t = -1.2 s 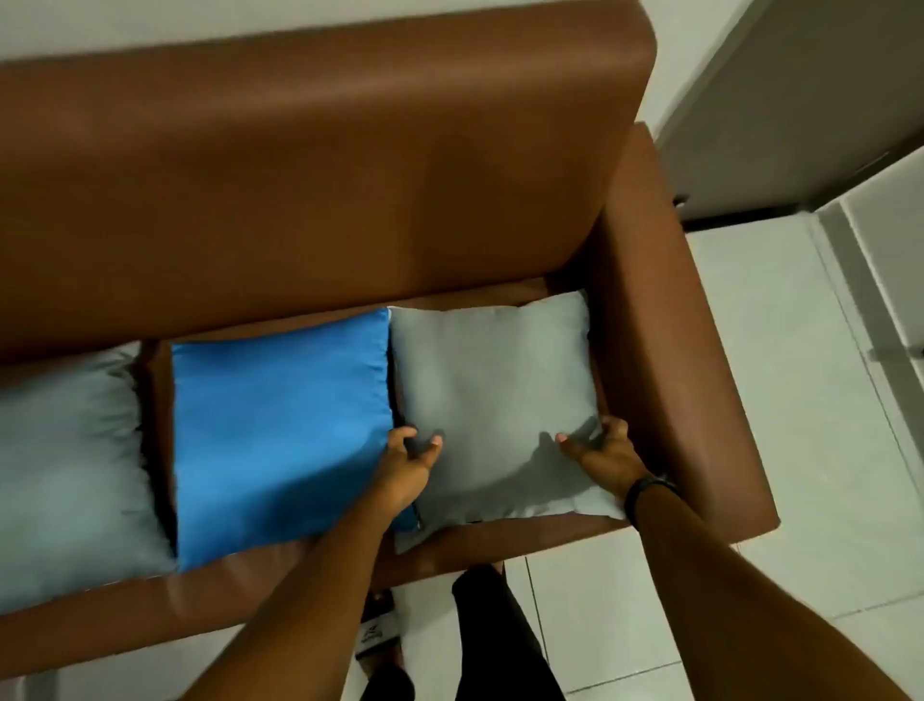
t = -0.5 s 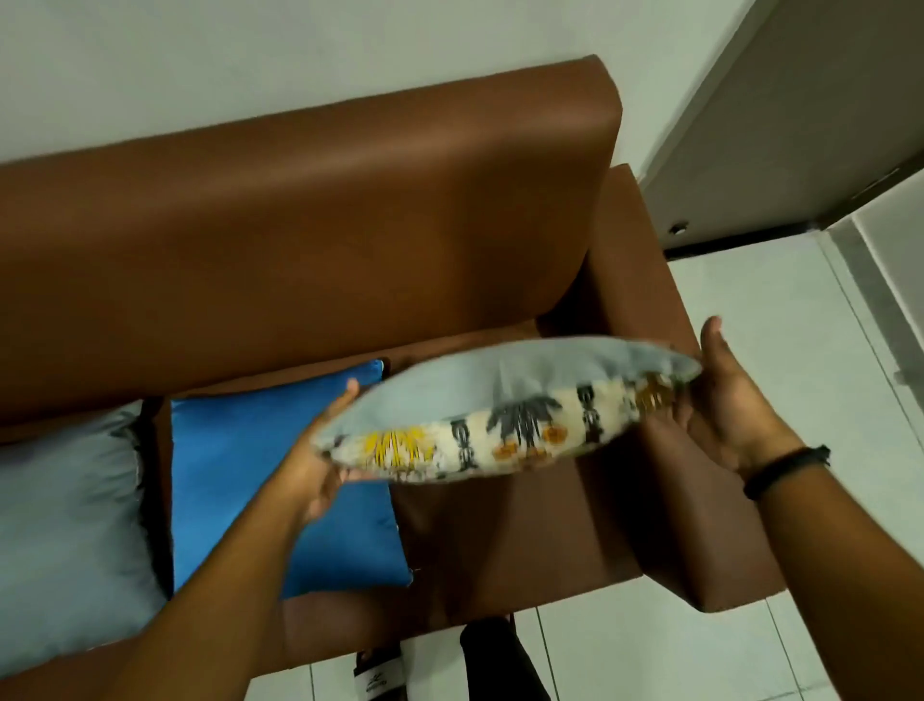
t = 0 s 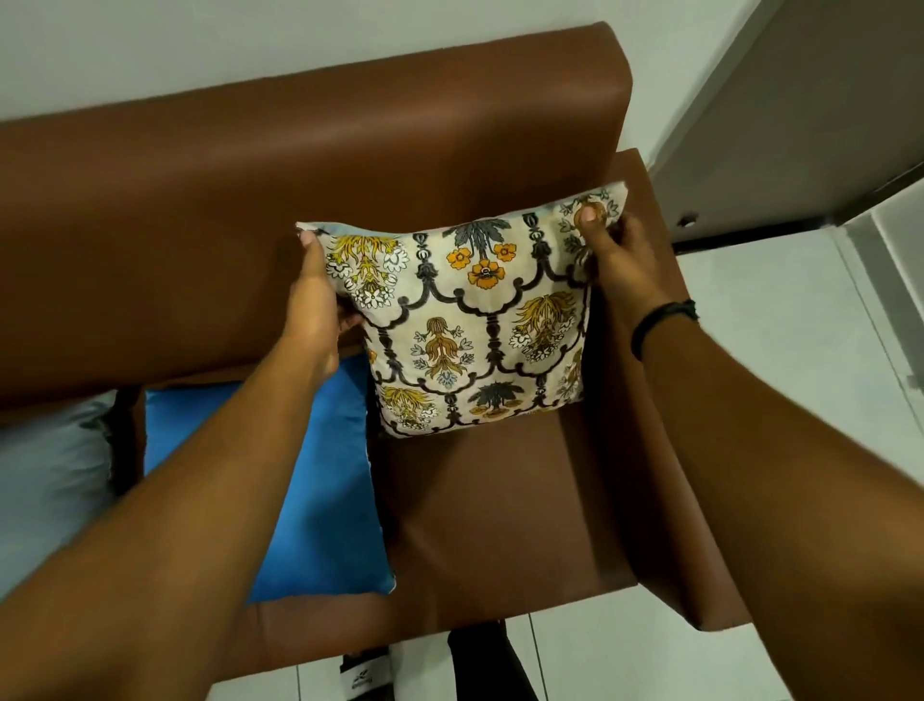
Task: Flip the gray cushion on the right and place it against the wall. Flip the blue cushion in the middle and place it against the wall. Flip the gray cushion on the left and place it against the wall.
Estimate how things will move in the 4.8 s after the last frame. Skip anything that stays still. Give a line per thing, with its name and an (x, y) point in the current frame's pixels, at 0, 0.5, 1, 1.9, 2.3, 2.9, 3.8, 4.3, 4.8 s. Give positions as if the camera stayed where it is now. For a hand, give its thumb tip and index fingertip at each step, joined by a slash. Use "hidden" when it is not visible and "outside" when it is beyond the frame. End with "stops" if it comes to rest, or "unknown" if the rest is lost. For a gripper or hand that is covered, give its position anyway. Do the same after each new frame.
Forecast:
blue fan-patterned cushion: (296, 491) (296, 491) (296, 491) (89, 518) (193, 393) (202, 382) (222, 369) stops
gray-backed cream floral cushion: (46, 484) (46, 484) (46, 484) (46, 484) (46, 484) (46, 484) (61, 533) outside outside
left hand: (311, 231)/(346, 252) (401, 386)/(341, 284) (327, 413)/(287, 346) outside/(18, 474) outside/(22, 304) (184, 456)/(86, 381) outside outside outside
right hand: (579, 212)/(595, 212) (557, 345)/(629, 244) (544, 392)/(587, 332) (240, 413)/(271, 414) (229, 282)/(303, 254) (258, 456)/(235, 352) outside outside outside

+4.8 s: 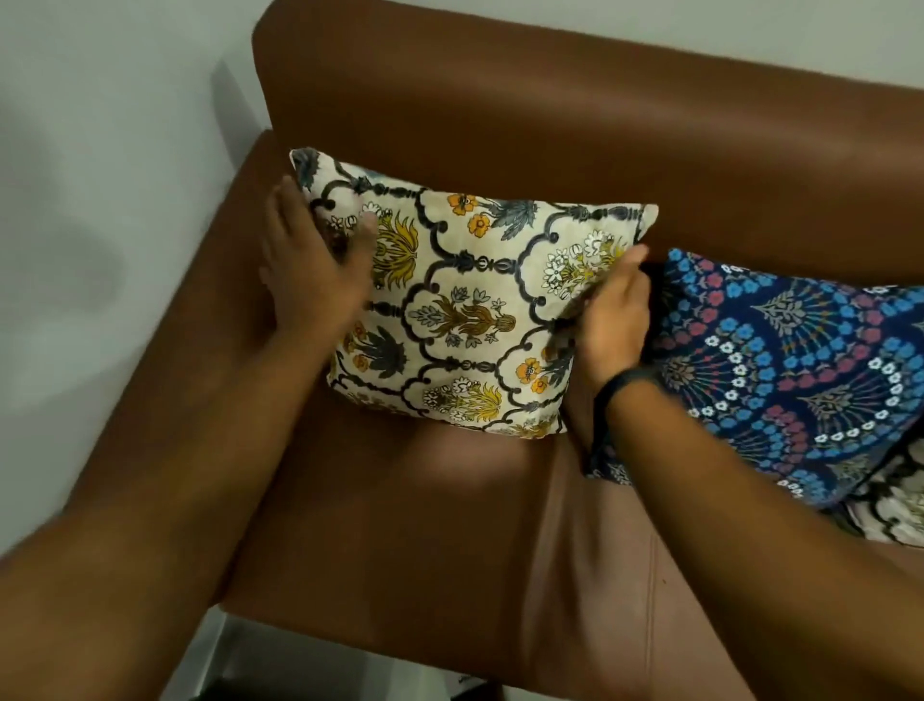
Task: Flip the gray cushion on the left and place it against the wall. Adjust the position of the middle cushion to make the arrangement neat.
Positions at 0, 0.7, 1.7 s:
gray-backed cream floral cushion: (465, 301) (468, 293) (524, 319)
left hand: (377, 221)/(300, 187) (425, 373)/(428, 281) (734, 387)/(687, 276)
right hand: (634, 242)/(612, 264) (479, 387)/(507, 282) (853, 396)/outside

